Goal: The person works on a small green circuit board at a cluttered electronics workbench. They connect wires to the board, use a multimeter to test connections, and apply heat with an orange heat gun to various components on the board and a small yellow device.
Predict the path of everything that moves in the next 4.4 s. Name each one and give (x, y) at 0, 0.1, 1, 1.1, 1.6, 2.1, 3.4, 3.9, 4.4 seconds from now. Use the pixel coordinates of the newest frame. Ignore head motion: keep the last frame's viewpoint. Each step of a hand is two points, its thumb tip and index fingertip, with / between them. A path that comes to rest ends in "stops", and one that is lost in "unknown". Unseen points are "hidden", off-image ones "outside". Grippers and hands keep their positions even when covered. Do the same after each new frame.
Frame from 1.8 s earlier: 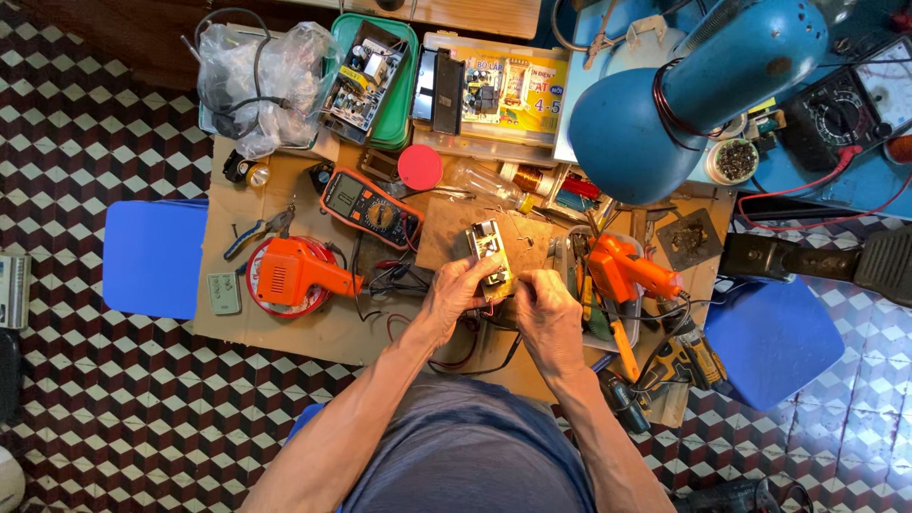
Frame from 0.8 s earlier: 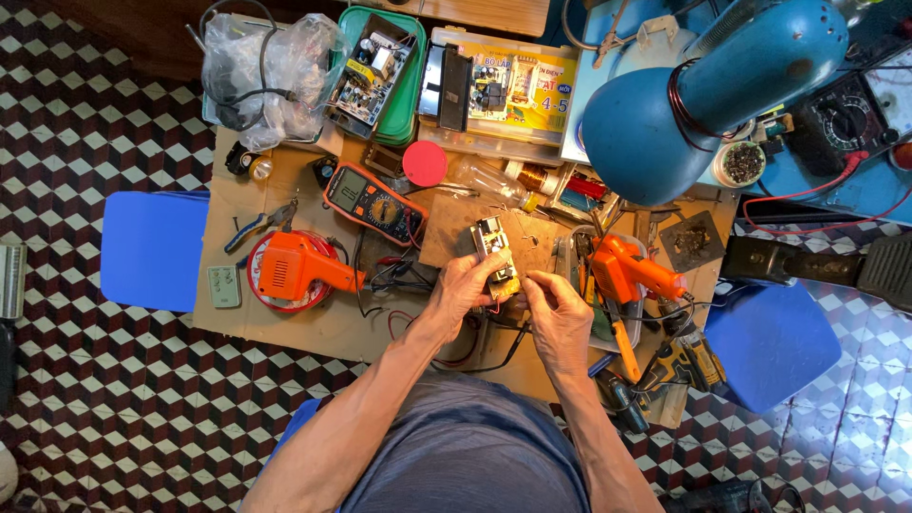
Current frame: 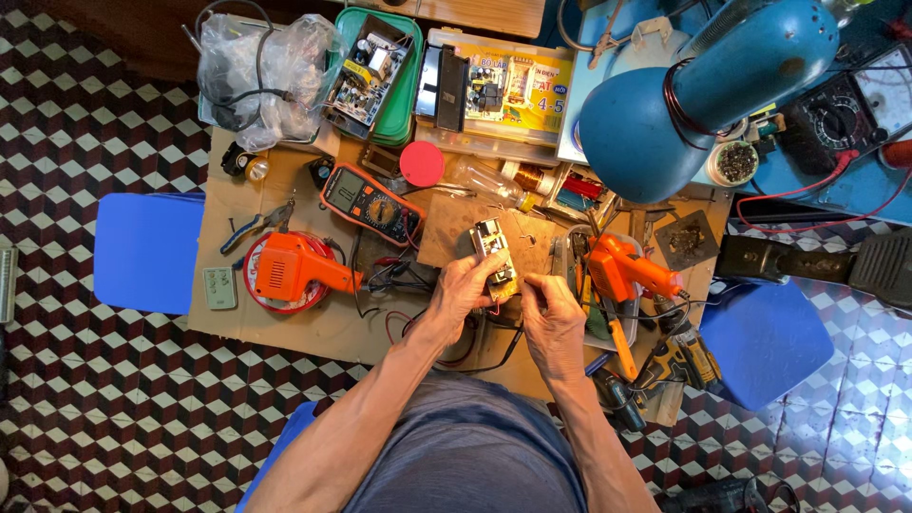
small green circuit board: (494, 259) (493, 260) (493, 251) (494, 249) (499, 270) (496, 275) (499, 292) (501, 290) (496, 273)
orange soldering gun: (626, 269) (626, 269) (626, 269) (626, 269) (626, 269) (626, 269) (626, 269) (626, 269) (613, 249)
left hand: (501, 254)/(508, 268) (500, 253)/(508, 267) (488, 251)/(503, 248) (485, 247)/(501, 248) (497, 255)/(500, 247) (473, 253)/(474, 234) (488, 262)/(503, 251) (488, 259)/(501, 249) (480, 243)/(493, 236)
right hand: (524, 287)/(527, 278) (523, 287)/(529, 279) (515, 298)/(536, 270) (535, 298)/(546, 273) (525, 281)/(513, 240) (517, 286)/(516, 260) (512, 299)/(508, 290) (554, 286)/(566, 266) (637, 266)/(645, 245)

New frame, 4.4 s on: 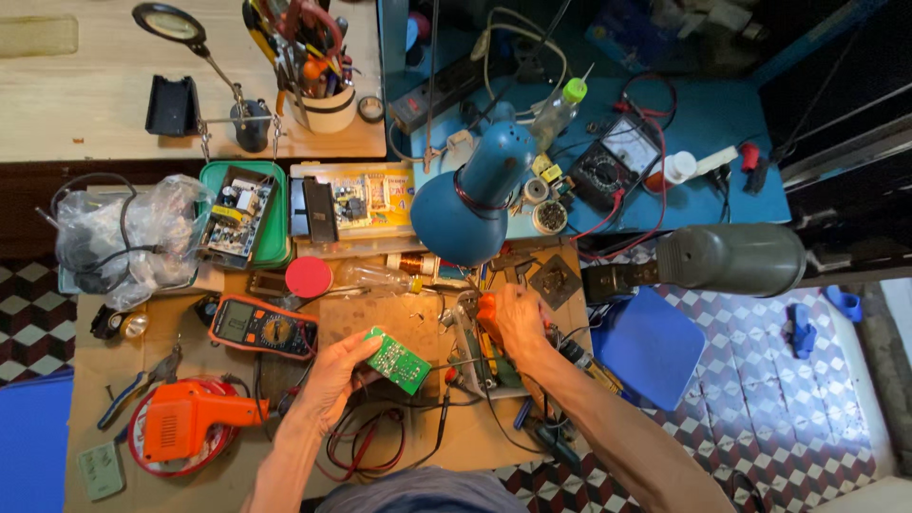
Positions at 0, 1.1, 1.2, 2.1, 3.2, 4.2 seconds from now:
small green circuit board: (396, 362) (410, 351) stops
orange soldering gun: (492, 311) (616, 277) (614, 276) (597, 295) (618, 284) (481, 369)
left hand: (373, 340)/(386, 331) (388, 328)/(400, 320) stops
right hand: (515, 319)/(514, 300) (577, 282)/(581, 281) (577, 282)/(581, 284) (564, 294)/(568, 296) (576, 280)/(585, 277) (444, 393)/(455, 378)

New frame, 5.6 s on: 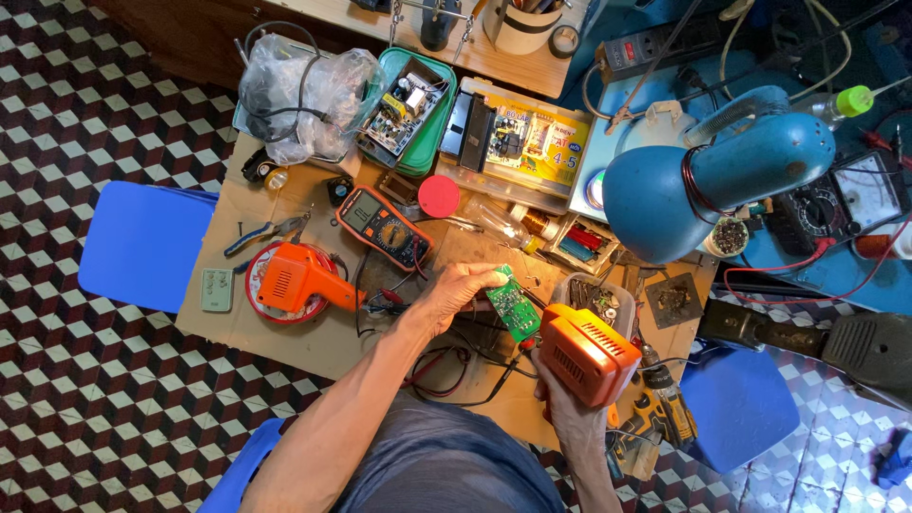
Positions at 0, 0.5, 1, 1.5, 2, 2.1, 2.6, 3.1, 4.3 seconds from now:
small green circuit board: (512, 304) (513, 302) (514, 302) (515, 304) (514, 304) (514, 304) (513, 304) (512, 305) (507, 279)
orange soldering gun: (584, 356) (586, 355) (597, 354) (584, 342) (584, 341) (584, 341) (584, 342) (583, 341) (613, 389)
left hand: (501, 278)/(510, 270) (502, 278)/(510, 269) (502, 278)/(510, 270) (502, 279)/(511, 271) (502, 279)/(511, 272) (503, 279)/(511, 271) (502, 279)/(510, 270) (501, 280)/(509, 269) (507, 304)/(518, 275)
right hand: (537, 359)/(552, 350) (537, 358)/(548, 351) (546, 353)/(548, 354) (535, 346)/(538, 342) (534, 345)/(538, 339) (534, 345)/(538, 338) (532, 345)/(539, 338) (532, 346)/(537, 341) (562, 381)/(571, 366)

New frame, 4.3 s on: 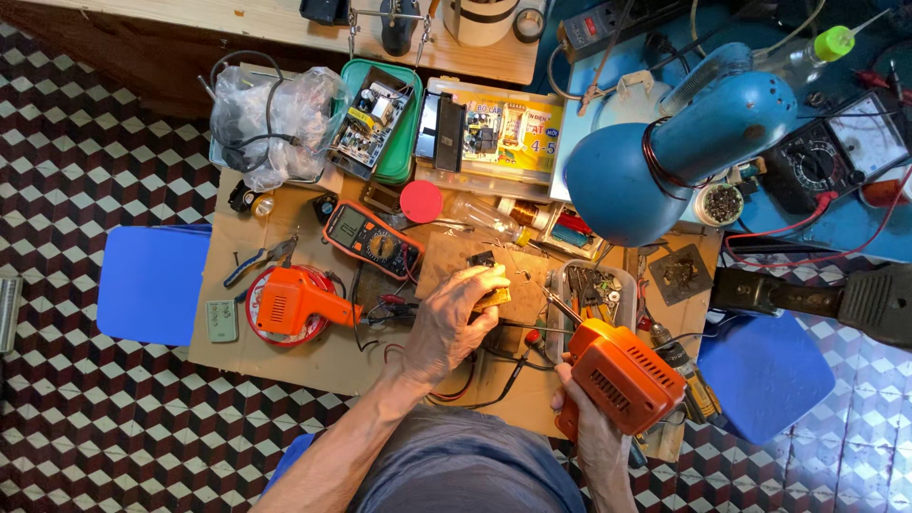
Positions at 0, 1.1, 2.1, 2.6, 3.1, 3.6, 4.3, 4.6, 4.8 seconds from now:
small green circuit board: (489, 281) (496, 298) (499, 284) (477, 284) (486, 287) (486, 289) (494, 289) (486, 276) (480, 279)
orange soldering gun: (621, 378) (587, 335) (620, 358) (610, 357) (587, 344) (563, 322) (580, 322) (595, 333) (604, 329)
left hand: (493, 306)/(499, 276) (516, 343)/(518, 307) (531, 331)/(536, 308) (501, 293)/(477, 272) (467, 262)/(460, 244) (472, 282)/(469, 252) (492, 280)/(486, 252) (483, 259)/(489, 241) (482, 259)/(484, 243)
right hand: (566, 374)/(576, 357) (533, 339)/(543, 325) (561, 353)/(572, 342) (551, 359)/(562, 342) (530, 350)/(540, 332) (514, 333)/(531, 306) (526, 327)/(536, 303) (541, 335)/(548, 309) (546, 334)/(553, 311)

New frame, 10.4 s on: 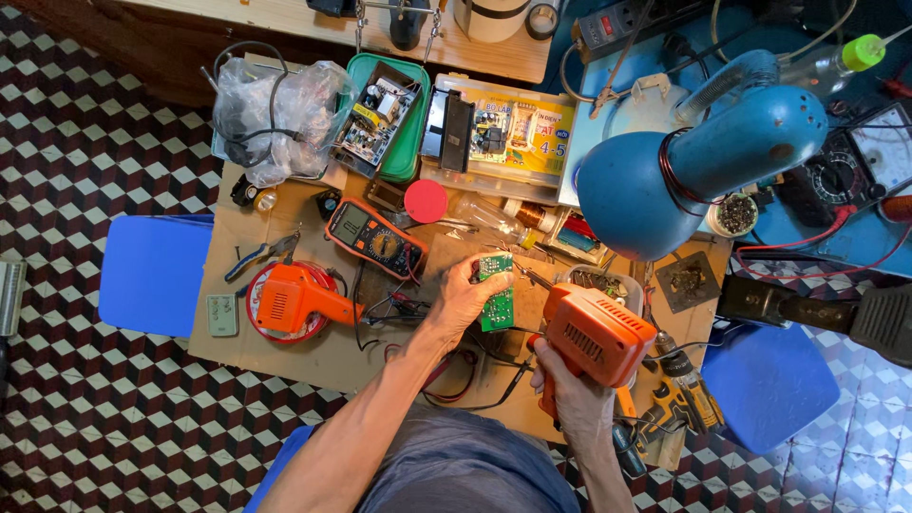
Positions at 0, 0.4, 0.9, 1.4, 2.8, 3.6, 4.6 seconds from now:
small green circuit board: (496, 292) (497, 291) (483, 290) (492, 281) (523, 304) (523, 303) (488, 291)
orange soldering gun: (594, 335) (595, 331) (620, 346) (786, 303) (658, 394) (642, 392) (604, 349)
left hand: (510, 277)/(508, 262) (510, 277)/(508, 262) (501, 280)/(501, 257) (505, 286)/(502, 258) (507, 312)/(529, 279) (516, 312)/(530, 274) (503, 284)/(500, 267)
right hand: (541, 343)/(546, 333) (542, 340)/(548, 328) (570, 343)/(578, 328) (728, 284)/(732, 285) (593, 387)/(602, 373) (581, 390)/(588, 378) (548, 356)/(552, 341)

